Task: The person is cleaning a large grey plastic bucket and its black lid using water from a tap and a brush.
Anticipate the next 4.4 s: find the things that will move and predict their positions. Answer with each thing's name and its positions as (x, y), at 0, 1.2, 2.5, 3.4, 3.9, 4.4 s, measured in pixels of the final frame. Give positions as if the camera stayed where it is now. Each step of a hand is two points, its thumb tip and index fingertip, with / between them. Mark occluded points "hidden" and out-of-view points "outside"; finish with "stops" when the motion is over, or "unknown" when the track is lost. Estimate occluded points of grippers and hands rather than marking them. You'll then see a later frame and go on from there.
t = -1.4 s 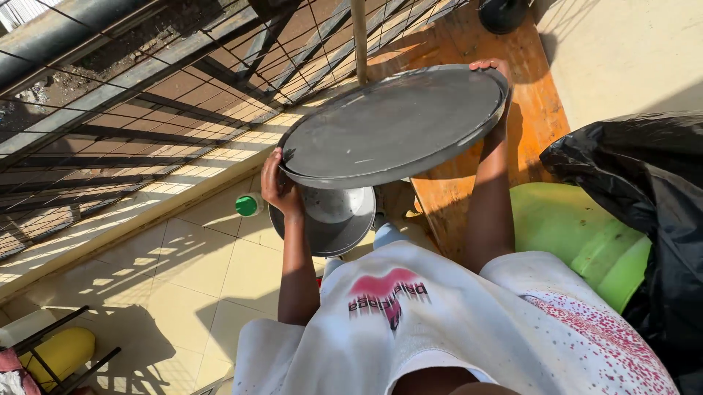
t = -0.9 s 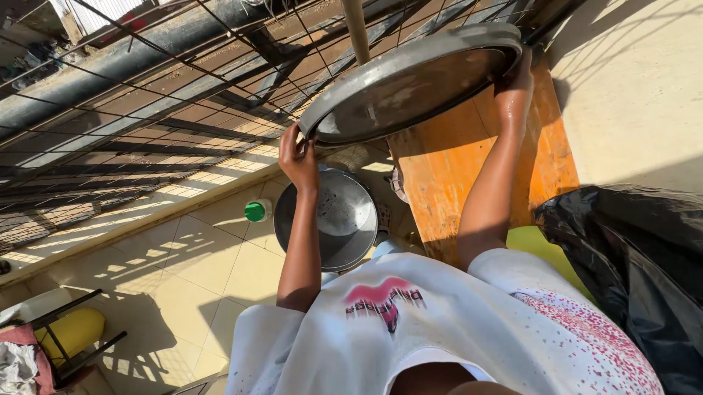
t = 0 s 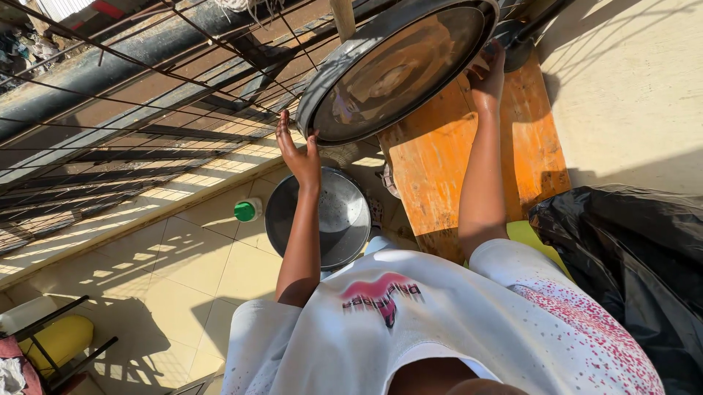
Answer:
large grey plastic bucket: (322, 217) (322, 217) (322, 217) (340, 130) (340, 124) (386, 183)
left hand: (312, 132)/(286, 114) (330, 136)/(301, 117) (326, 137)/(295, 117) (268, 165)/(250, 165) (262, 152)/(271, 145) (344, 157)/(345, 154)
right hand: (470, 64)/(492, 38) (440, 115)/(449, 93) (423, 118)/(438, 109) (318, 169)/(320, 164) (302, 184)/(305, 183) (365, 194)/(364, 195)

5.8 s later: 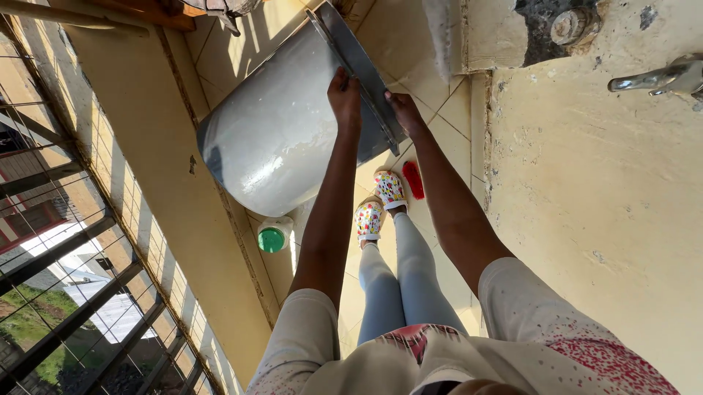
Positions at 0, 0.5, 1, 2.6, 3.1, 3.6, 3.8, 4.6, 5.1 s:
large grey plastic bucket: (299, 118) (292, 108) (273, 84) outside outside (414, 8) (422, 9) (403, 29) (397, 0)
left hand: (356, 75)/(341, 65) (357, 71)/(344, 56) (361, 69)/(349, 54) (337, 67)/(326, 45) (332, 62)/(325, 60) (326, 25)/(328, 42) (330, 6)/(324, 20) (338, 72)/(321, 53) (323, 38)/(319, 28)
right hand: (386, 90)/(398, 105) (384, 89)/(392, 106) (377, 96)/(377, 114) unknown

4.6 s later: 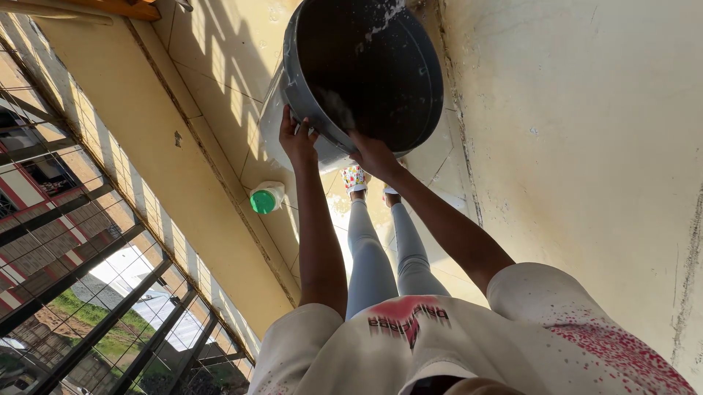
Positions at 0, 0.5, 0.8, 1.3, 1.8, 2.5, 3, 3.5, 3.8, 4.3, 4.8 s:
large grey plastic bucket: (354, 81) (340, 63) (321, 69) (324, 66) (348, 63) (348, 67) (345, 46) (343, 27) (350, 33) (358, 55) (317, 81)
left hand: (306, 119)/(287, 103) (281, 97)/(278, 84) (294, 139)/(271, 134) (307, 151)/(281, 137) (317, 148)/(286, 129) (322, 151)/(303, 140) (327, 127)/(307, 115) (323, 114)/(298, 103) (328, 122)/(309, 108) (332, 126)/(316, 113) (294, 164)/(280, 155)
right hand: (350, 156)/(346, 128) (370, 128)/(364, 120) (365, 160)/(351, 149) (370, 154)/(357, 147) (376, 155)/(363, 147) (384, 160)/(377, 147) unknown

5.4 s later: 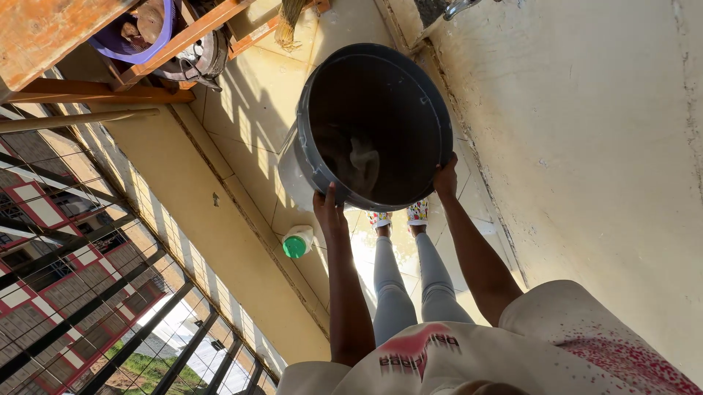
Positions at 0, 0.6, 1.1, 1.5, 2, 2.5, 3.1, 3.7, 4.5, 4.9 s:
large grey plastic bucket: (368, 129) (303, 145) (265, 153) (266, 132) (345, 94) (339, 119) (371, 82) (365, 124) (381, 131) (375, 127)
metal water tap: (461, 5) (461, 5) (461, 5) (461, 5) (461, 5) outside (458, 28) stops
left hand: (336, 185)/(329, 178) (401, 136)/(366, 119) (366, 137)/(333, 119) (377, 133)/(347, 111) (306, 150)/(306, 143) (325, 129)/(338, 123) (357, 145)/(376, 135) (339, 177)/(347, 172) (315, 144)/(310, 133) (386, 198)/(338, 193)
right hand: (436, 160)/(456, 149) (431, 137)/(457, 121) (461, 142)/(487, 124) (416, 122)/(437, 108) (444, 93)/(460, 77) (463, 19)/(472, 17) (446, 69)/(438, 61) (443, 115)/(442, 120) (452, 162)/(445, 167) (390, 188)/(384, 190)

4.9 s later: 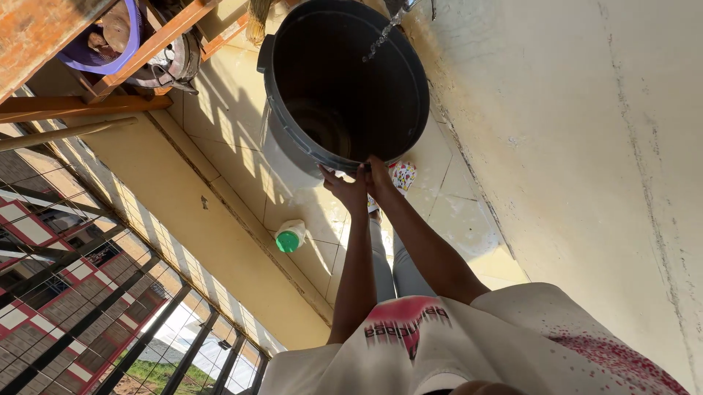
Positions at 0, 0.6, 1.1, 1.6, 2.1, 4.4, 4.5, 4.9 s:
large grey plastic bucket: (344, 92) (335, 99) (346, 104) (344, 87) (348, 85) (328, 79) (331, 81) (291, 110)
left hand: (361, 163)/(312, 163) (289, 138)/(280, 132) (258, 103)/(263, 95) (323, 164)/(303, 163) (288, 104)/(265, 96) (293, 103)/(268, 100) (296, 105)/(280, 106) (327, 103)/(304, 116)
right hand: (367, 156)/(361, 159) (416, 162)/(402, 169) (426, 124)/(423, 131) (373, 149)/(368, 154) (382, 147)/(379, 159) unknown

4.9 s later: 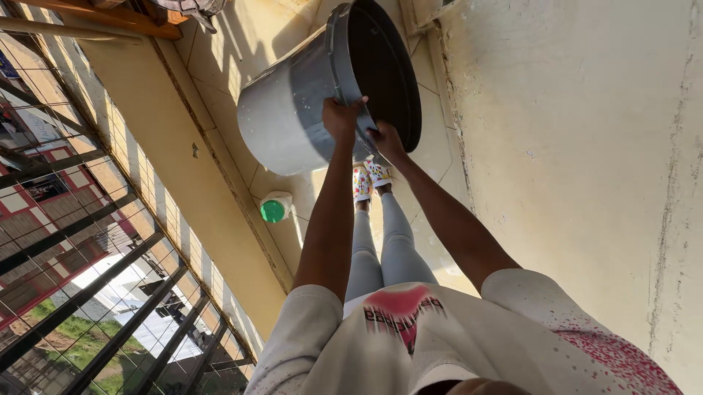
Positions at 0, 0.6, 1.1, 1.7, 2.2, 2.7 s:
large grey plastic bucket: (327, 93) (273, 127) (258, 141) (279, 120) (250, 94) (209, 41)
left hand: (367, 98)/(340, 104) (367, 88)/(348, 89) (359, 88)/(343, 88) (269, 168)/(289, 186) (246, 179)/(264, 178) (217, 129)/(235, 133)
right hand: (367, 131)/(373, 131) (378, 119)/(380, 120) (370, 120)/(368, 118) (338, 164)/(345, 157) (291, 152)/(287, 143) (252, 71)/(250, 56)

